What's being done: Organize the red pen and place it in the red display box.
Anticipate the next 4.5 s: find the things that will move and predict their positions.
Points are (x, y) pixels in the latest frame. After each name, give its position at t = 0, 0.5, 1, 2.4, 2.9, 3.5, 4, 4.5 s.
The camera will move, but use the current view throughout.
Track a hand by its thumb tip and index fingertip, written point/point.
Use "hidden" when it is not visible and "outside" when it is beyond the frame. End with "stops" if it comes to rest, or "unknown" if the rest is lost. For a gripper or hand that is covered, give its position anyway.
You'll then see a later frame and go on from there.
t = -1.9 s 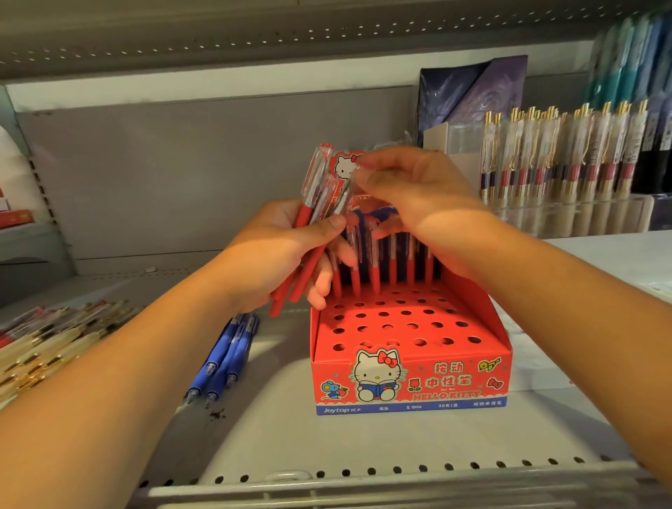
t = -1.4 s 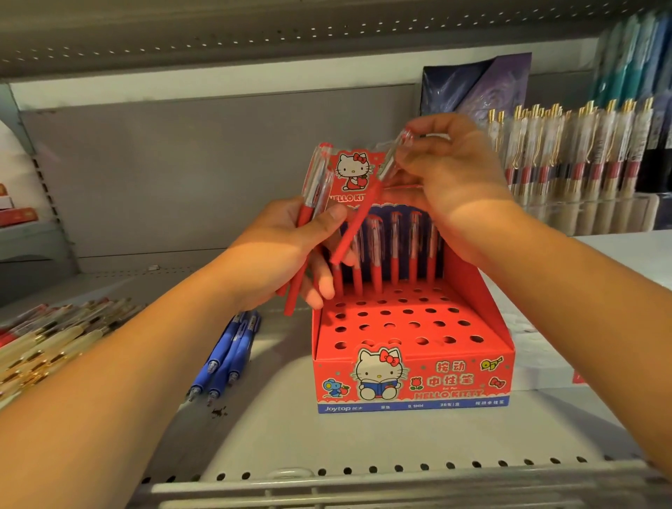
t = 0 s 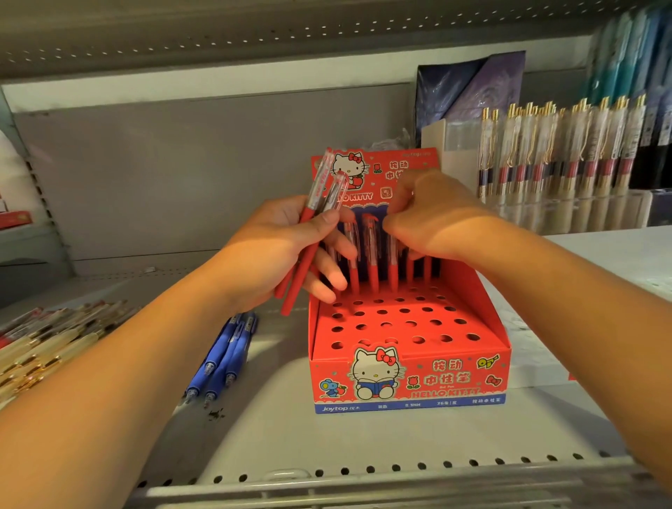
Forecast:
red pen with clear cap: (313, 246) (319, 249) (365, 203) (412, 251) stops
red pen with clear cap: (304, 222) (311, 225) (300, 213) (334, 220) (344, 231) (423, 220) (426, 233) (435, 248)
left hand: (341, 216)/(355, 219) (347, 221)/(356, 228) (330, 194)/(347, 205) (340, 211)/(351, 204) (349, 222)/(353, 206) (329, 258)/(325, 229) (318, 271)/(332, 242) (318, 274)/(331, 242)
right hand: (395, 221)/(385, 217) (339, 193)/(343, 179) (391, 142)/(393, 129) (420, 222)/(403, 217) (357, 164)/(368, 146) (412, 167)/(405, 150) (424, 193)/(412, 183) (442, 213)/(437, 200)

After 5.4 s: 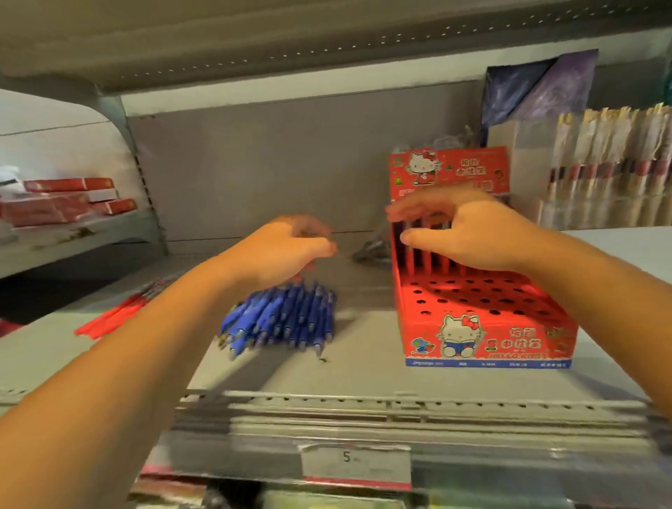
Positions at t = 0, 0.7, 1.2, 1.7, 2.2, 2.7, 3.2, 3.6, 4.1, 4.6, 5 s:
bunch of red pens: (118, 313) (118, 313) (134, 313) (128, 312) (131, 313) (134, 312) (130, 313) (141, 313) (148, 299) (124, 293) (125, 261)
left hand: (336, 247)/(336, 237) (104, 291)/(92, 293) (145, 303)/(137, 314) (132, 299)/(120, 316) (136, 306)/(141, 315) (142, 304)/(146, 312) (157, 310)/(128, 322) (158, 304)/(133, 332) (138, 303)/(151, 299) (123, 298)/(128, 299) (132, 263)/(140, 259)
right hand: (403, 236)/(386, 216) (129, 286)/(145, 270) (142, 303)/(146, 301) (140, 304)/(147, 301) (135, 308)/(130, 305) (141, 306)/(137, 302) (152, 304)/(151, 310) (149, 303)/(142, 311) (142, 303)/(145, 311) (141, 296)/(148, 303) (140, 242)/(139, 241)

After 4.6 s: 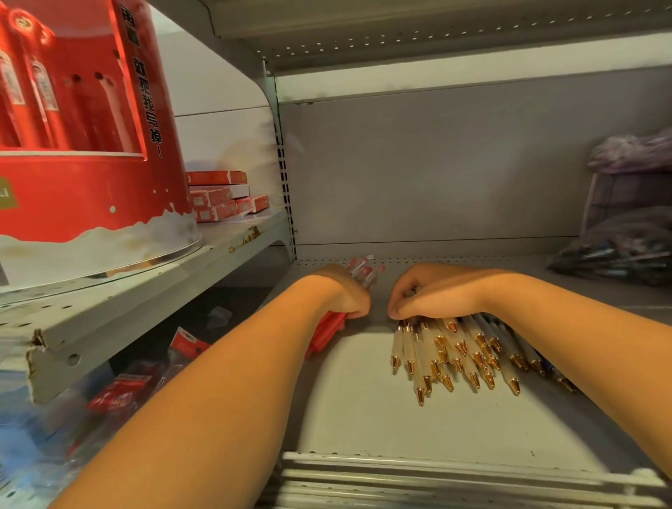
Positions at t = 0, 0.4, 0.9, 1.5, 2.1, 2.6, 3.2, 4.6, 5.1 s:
bunch of red pens: (340, 307) (365, 268) (401, 252) outside outside outside outside outside outside
red pen with clear cap: hidden hidden (446, 234) outside hidden outside outside outside outside
red pen with clear cap: hidden (392, 228) (420, 181) outside hidden outside outside outside outside
left hand: (345, 313)/(348, 315) (380, 270)/(385, 266) (428, 235)/(415, 228) outside outside outside outside outside outside
right hand: (384, 312)/(385, 321) (389, 244)/(379, 244) (455, 190)/(443, 195) outside outside outside outside outside outside

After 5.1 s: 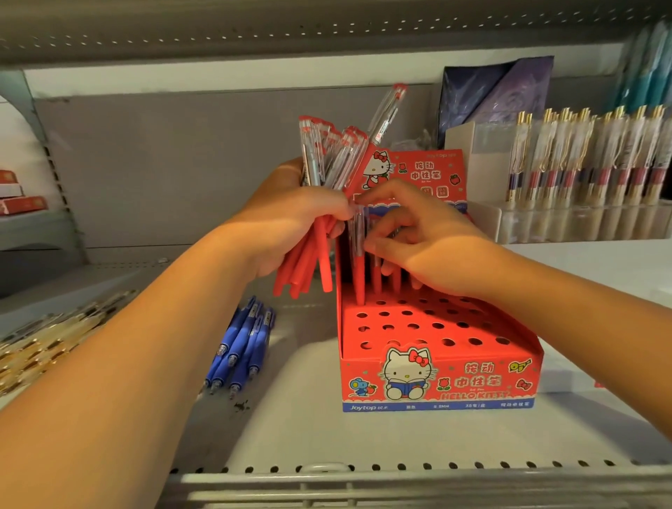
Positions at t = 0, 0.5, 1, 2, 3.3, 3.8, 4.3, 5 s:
bunch of red pens: (318, 206) (314, 199) (314, 197) (321, 221) (324, 222) (331, 229) (331, 231) (322, 232)
red pen with clear cap: (370, 150) (363, 140) (362, 138) (404, 176) (382, 259) (390, 255) stops
red pen with clear cap: hidden hidden hidden hidden hidden hidden (352, 228) (415, 188)
left hand: (348, 216)/(346, 204) (344, 208)/(341, 189) (343, 207)/(341, 190) (365, 233)/(355, 227) (361, 232)/(357, 226) (371, 236)/(368, 230) (385, 229)/(370, 239) (362, 242)/(359, 255)
right hand: (363, 240)/(356, 205) (365, 235)/(359, 203) (362, 250)/(351, 217) (424, 149)/(425, 153) (371, 234)/(381, 227) (380, 181)/(406, 155) (382, 200)/(392, 166) (445, 152)/(448, 125)

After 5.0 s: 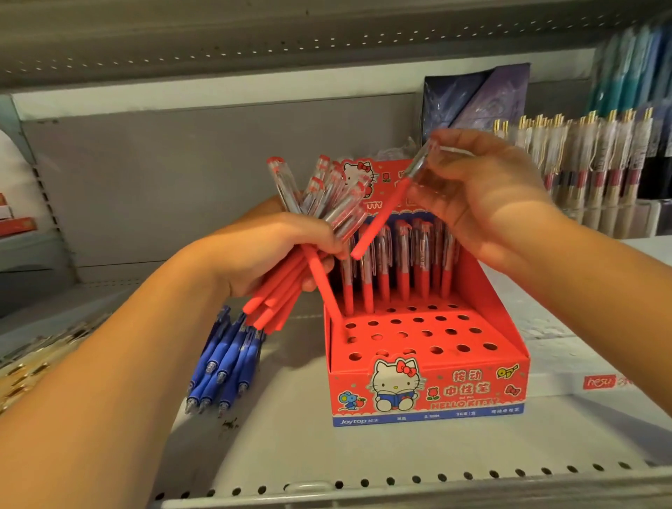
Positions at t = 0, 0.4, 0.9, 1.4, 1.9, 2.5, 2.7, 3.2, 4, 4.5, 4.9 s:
bunch of red pens: (306, 246) (309, 242) (311, 237) (335, 242) (317, 236) (312, 229) (317, 232) (321, 236) (333, 259) (323, 236) (319, 224)
red pen with clear cap: (395, 198) (394, 248) (388, 267) stops
red pen with clear cap: hidden hidden hidden (351, 275) (391, 216) (417, 243) (416, 243) (408, 268) stops
red pen with clear cap: hidden hidden hidden hidden hidden hidden hidden hidden (353, 259) (389, 213) (431, 234)
left hand: (345, 253)/(342, 267) (340, 247)/(351, 256) (342, 233)/(356, 244) (374, 228)/(383, 246) (355, 222)/(353, 235) (354, 216)/(346, 227) (355, 216)/(349, 233) (374, 219)/(355, 230) (406, 263)/(402, 241) (382, 200)/(362, 230) (368, 182)/(350, 204)
right hand: (424, 161)/(425, 135) (402, 206)/(389, 184) (393, 239)/(379, 233) (380, 209)/(386, 189) (430, 167)/(432, 149) (421, 189)/(410, 175) (420, 194)/(407, 178) (406, 240)/(391, 234) (389, 195)/(386, 183) (430, 150)/(424, 150) (423, 177)/(419, 170)

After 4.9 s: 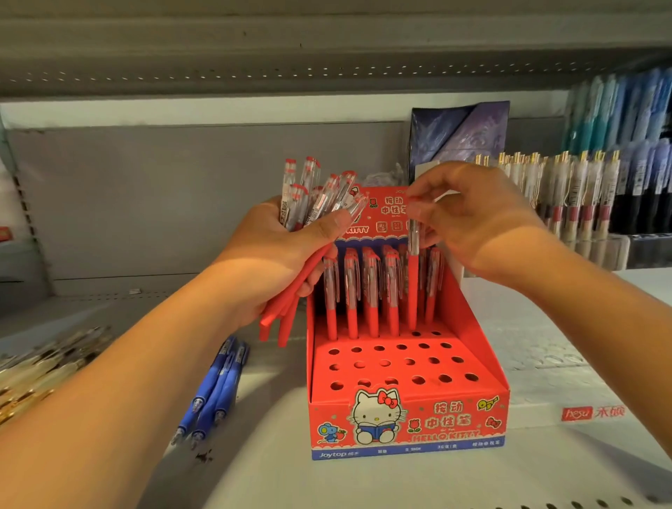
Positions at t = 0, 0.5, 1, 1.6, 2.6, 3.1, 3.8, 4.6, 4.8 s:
bunch of red pens: (303, 250) (305, 252) (315, 259) (312, 258) (313, 259) (313, 260) (316, 259) (297, 242) (298, 239)
red pen with clear cap: (414, 264) (416, 275) (414, 296) stops
red pen with clear cap: hidden hidden (331, 266) (376, 262) (436, 264) (432, 290) (433, 311) (433, 311) hidden
red pen with clear cap: hidden hidden hidden hidden (332, 254) (334, 254) (341, 256) (364, 267) (353, 285)
left hand: (353, 211)/(335, 231) (357, 214)/(342, 232) (364, 230)/(352, 252) (354, 221)/(343, 247) (352, 226)/(342, 237) (355, 227)/(343, 240) (364, 227)/(358, 242) (341, 201)/(320, 222) (341, 197)/(319, 219)
right hand: (408, 206)/(404, 199) (409, 220)/(408, 216) (405, 220)/(386, 218) (400, 209)/(391, 182) (432, 214)/(422, 207) (432, 244)/(420, 244) (365, 224)/(370, 217) (368, 228)/(402, 198) (352, 250)/(375, 212)

